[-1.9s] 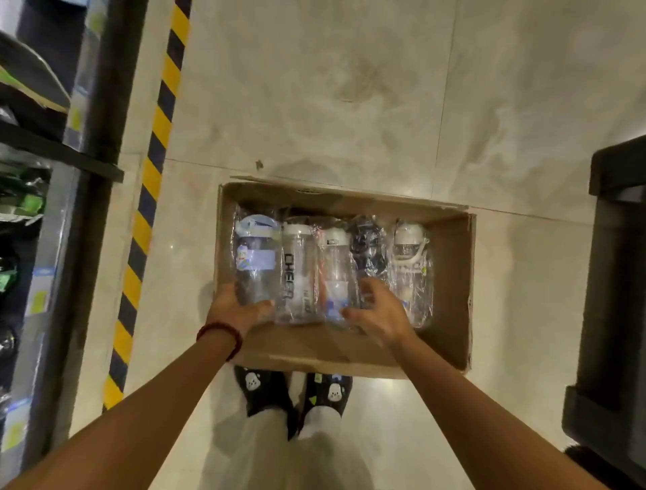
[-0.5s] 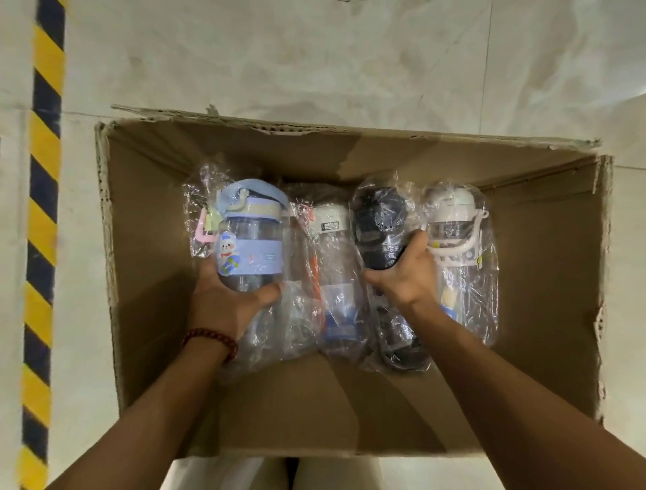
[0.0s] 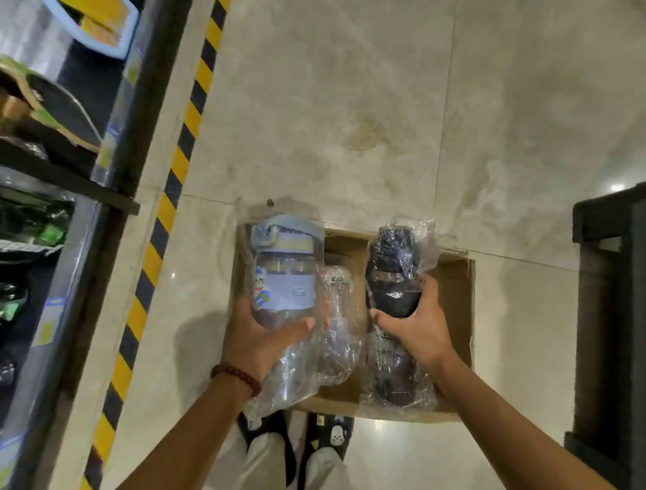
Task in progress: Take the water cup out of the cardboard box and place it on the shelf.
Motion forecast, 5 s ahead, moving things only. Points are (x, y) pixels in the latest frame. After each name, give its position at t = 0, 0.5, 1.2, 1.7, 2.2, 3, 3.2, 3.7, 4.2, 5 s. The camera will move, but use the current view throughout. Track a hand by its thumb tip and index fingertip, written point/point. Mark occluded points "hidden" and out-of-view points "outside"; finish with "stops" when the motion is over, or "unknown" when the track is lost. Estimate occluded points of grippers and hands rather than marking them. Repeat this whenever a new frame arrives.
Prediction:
dark bottle with black lid: (395, 313) (201, 376) hidden hidden hidden hidden hidden hidden hidden hidden
right hand: (368, 312)/(406, 273) outside/(204, 175) unknown

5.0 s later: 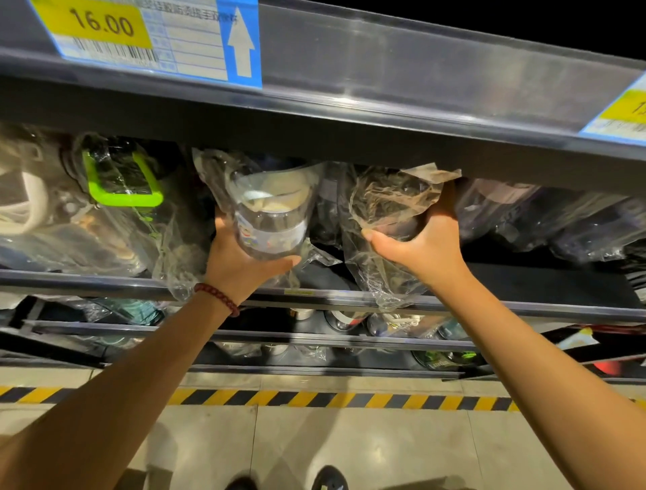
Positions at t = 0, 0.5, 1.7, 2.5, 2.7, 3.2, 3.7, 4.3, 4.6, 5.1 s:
dark bottle with black lid: (392, 227) (385, 227) (382, 224) (367, 224) (365, 223) (345, 231) stops
left hand: (304, 261)/(257, 216) (296, 259)/(257, 215) (297, 259)/(256, 216) (293, 258)/(249, 206) (295, 259)/(250, 209) (277, 283)/(234, 226) outside/(474, 431) outside outside outside
right hand: (362, 233)/(386, 220) (357, 229)/(379, 207) (336, 244)/(385, 213) (319, 264)/(364, 230) (316, 267)/(358, 232) (344, 272)/(410, 222) outside/(543, 485) outside outside outside

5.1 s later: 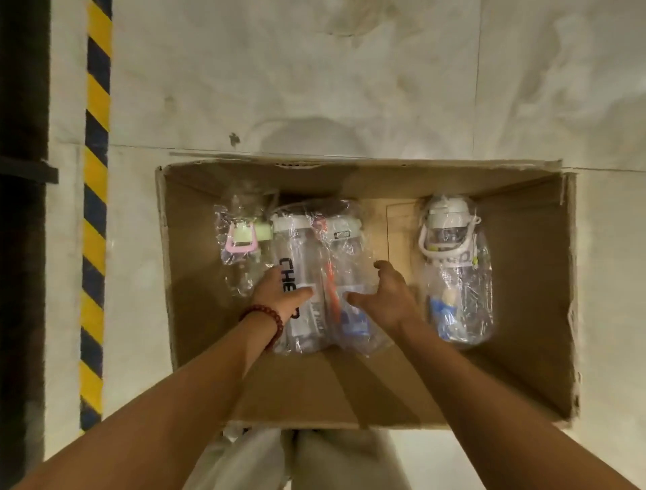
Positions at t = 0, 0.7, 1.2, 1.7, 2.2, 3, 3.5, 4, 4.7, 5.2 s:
clear bottle with CHEER lettering: (300, 283) (333, 285) (297, 300) hidden hidden hidden hidden hidden hidden hidden
clear bottle with orange button and lettering: (346, 280) (378, 280) (390, 302) hidden hidden hidden hidden hidden hidden hidden
left hand: (312, 287)/(290, 266) (363, 276)/(325, 271) (330, 297)/(282, 260) unknown
right hand: (346, 292)/(374, 260) (359, 288)/(384, 262) (361, 320)/(396, 268) unknown

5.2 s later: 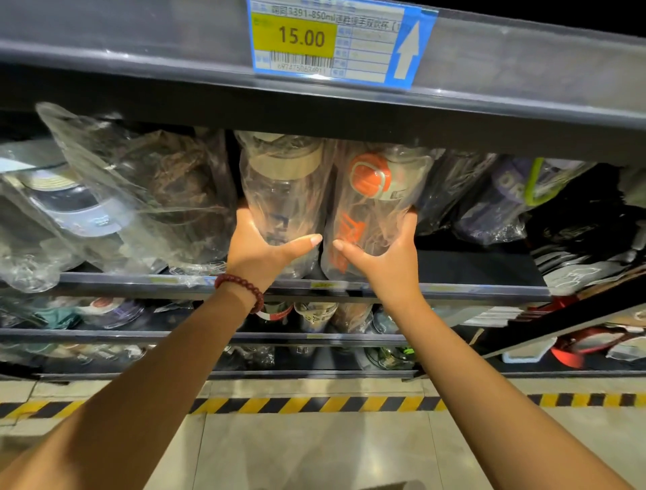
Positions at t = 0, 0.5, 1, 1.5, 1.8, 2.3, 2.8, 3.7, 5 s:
clear bottle with CHEER lettering: (285, 204) (278, 225) stops
green bottle with pink handle: outside outside outside outside outside outside outside outside (493, 297)
clear bottle with white lid and handle: outside outside outside outside outside outside outside outside (601, 322)
left hand: (318, 237)/(272, 207) (279, 301)/(249, 251) outside/(442, 473) outside outside outside outside outside (535, 340)/(477, 264)
right hand: (334, 241)/(378, 215) (376, 279)/(415, 243) outside outside outside outside outside outside (576, 333)/(645, 307)

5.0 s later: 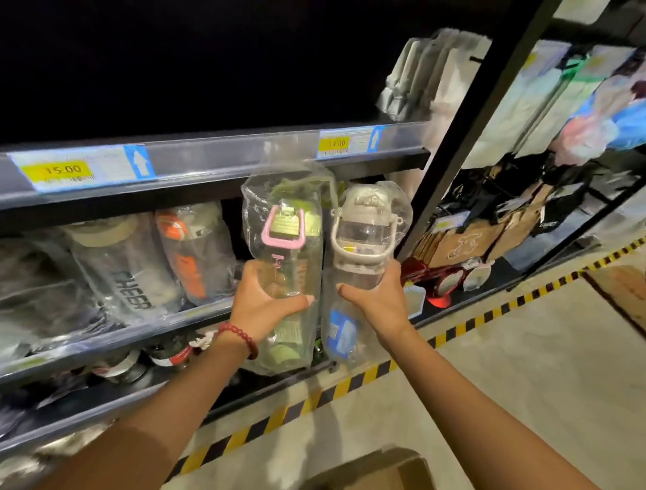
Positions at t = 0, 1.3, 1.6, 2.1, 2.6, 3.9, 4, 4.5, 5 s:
green bottle with pink handle: (288, 278) (288, 240) (287, 238) (279, 232) stops
clear bottle with white lid and handle: (358, 271) (344, 227) (342, 222) (340, 220) (333, 220) (339, 219) stops
left hand: (313, 295)/(273, 260) (306, 234)/(267, 225) (306, 225)/(261, 221) (304, 224)/(277, 220) (300, 233)/(281, 241) (307, 248)/(264, 240) (308, 247)/(267, 239) (303, 256)/(258, 235) (303, 255)/(259, 237)
right hand: (338, 283)/(373, 255) (333, 236)/(355, 217) (331, 229)/(355, 224) (326, 226)/(335, 228) (316, 233)/(331, 216) (321, 239)/(343, 209) (320, 238)/(341, 206) (322, 243)/(345, 211) (326, 237)/(348, 208)

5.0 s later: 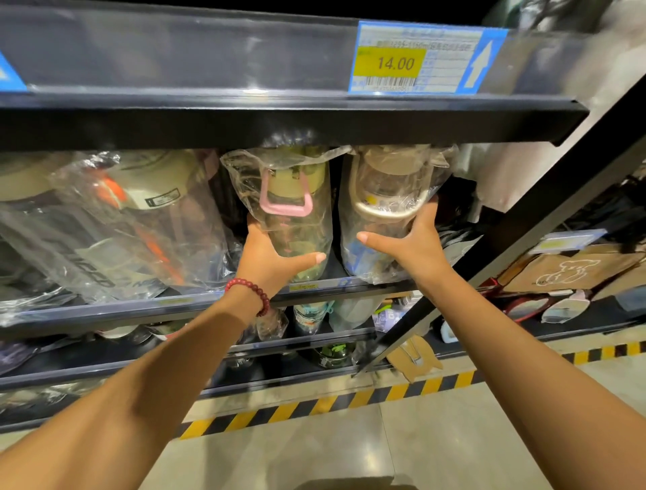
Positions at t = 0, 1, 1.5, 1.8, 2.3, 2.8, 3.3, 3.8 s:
purple bottle with green handle: (392, 316) (392, 316) (392, 316) (392, 316) (392, 316) (391, 320) (393, 318) (449, 321)
left hand: (322, 255)/(272, 218) (349, 374)/(315, 300) outside/(485, 426) (491, 427)/(466, 386) (417, 361)/(410, 347) (421, 341)/(413, 326) (417, 347)/(409, 325) (446, 355)/(434, 333)
right hand: (361, 235)/(404, 196) (425, 405)/(464, 367) outside (547, 456)/(558, 434) (432, 361)/(442, 349) (394, 325)/(399, 306) (393, 330)/(396, 308) (449, 343)/(463, 331)

